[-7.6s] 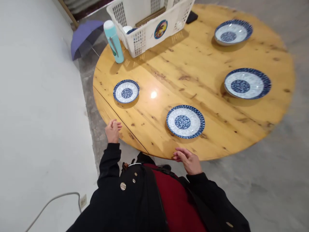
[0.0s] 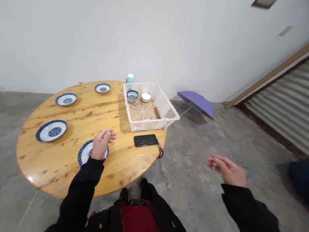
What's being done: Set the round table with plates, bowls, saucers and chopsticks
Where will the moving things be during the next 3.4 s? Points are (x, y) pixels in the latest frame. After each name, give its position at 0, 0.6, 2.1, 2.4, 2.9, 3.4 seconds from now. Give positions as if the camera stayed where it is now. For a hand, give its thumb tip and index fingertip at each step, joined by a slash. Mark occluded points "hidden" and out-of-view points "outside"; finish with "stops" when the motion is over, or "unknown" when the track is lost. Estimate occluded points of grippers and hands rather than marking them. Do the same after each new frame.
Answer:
blue-and-white patterned bowl: (132, 95) (132, 95) (143, 84) (156, 94) (137, 181) (100, 213)
left hand: (112, 132)/(113, 132) (141, 92)/(140, 94) (141, 84)/(138, 87) (156, 92)/(155, 94) (137, 186)/(136, 178) (93, 223)/(97, 208)
right hand: (211, 159)/(211, 157) (172, 93)/(170, 95) (143, 88)/(144, 88) (156, 98)/(156, 100) (140, 179)/(137, 175) (107, 207)/(105, 201)

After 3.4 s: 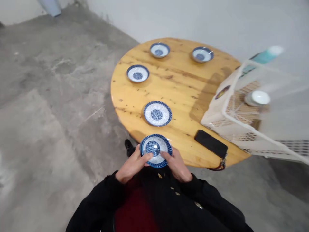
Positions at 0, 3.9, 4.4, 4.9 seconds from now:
blue-and-white patterned bowl: (157, 151) (192, 56) (175, 83) (161, 107)
left hand: (153, 152)/(150, 145) (184, 47)/(193, 48) unknown
right hand: (159, 151)/(156, 146) (195, 66)/(193, 65) unknown

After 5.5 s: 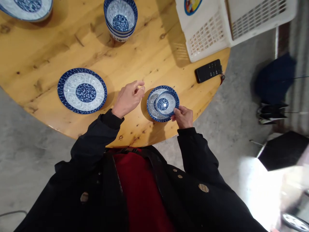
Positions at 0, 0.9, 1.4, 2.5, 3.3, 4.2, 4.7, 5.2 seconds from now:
blue-and-white patterned bowl: (121, 15) (121, 15) (114, 19) (107, 68) (128, 149) (62, 168) (60, 143) (79, 96)
left hand: (142, 89)/(145, 86) (120, 72)/(123, 71) (98, 17)/(98, 13) (85, 75)/(89, 53) (114, 153)/(116, 143) (34, 179)/(53, 158) (33, 144)/(51, 134) (58, 91)/(56, 97)
right hand: (173, 109)/(173, 111) (178, 81)/(175, 84) (126, 21)/(129, 22) unknown

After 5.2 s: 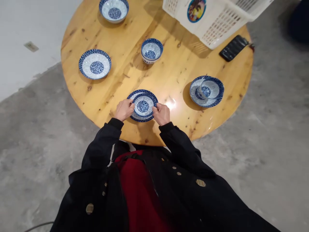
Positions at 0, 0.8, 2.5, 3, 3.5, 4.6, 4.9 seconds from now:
blue-and-white patterned bowl: (152, 50) (152, 50) (152, 50) (149, 50) (149, 36) (98, 109) (100, 118)
left hand: (133, 106)/(132, 110) (132, 100)/(131, 104) (119, 81)/(123, 83) (139, 55)/(139, 51) (135, 45)/(136, 40) (90, 111)/(87, 114) (92, 121)/(93, 124)
right hand: (154, 108)/(153, 112) (152, 106)/(152, 110) (157, 58)/(158, 62) (156, 55)/(158, 56) (157, 47)/(161, 43) (107, 110)/(111, 110) (110, 118)/(112, 118)

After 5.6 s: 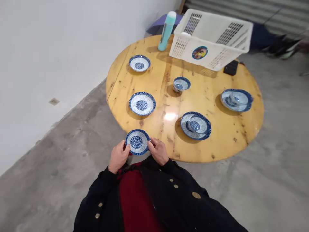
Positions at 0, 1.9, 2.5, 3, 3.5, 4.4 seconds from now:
blue-and-white patterned bowl: (138, 142) (142, 101) (141, 100) (138, 99) stops
left hand: (129, 145)/(130, 148) (139, 95)/(141, 98) (138, 95)/(138, 97) (134, 84)/(135, 88) unknown
right hand: (148, 142)/(146, 145) (148, 107)/(149, 110) (147, 107)/(149, 109) (153, 109)/(153, 113) (155, 106)/(156, 110) (177, 90)/(176, 89)

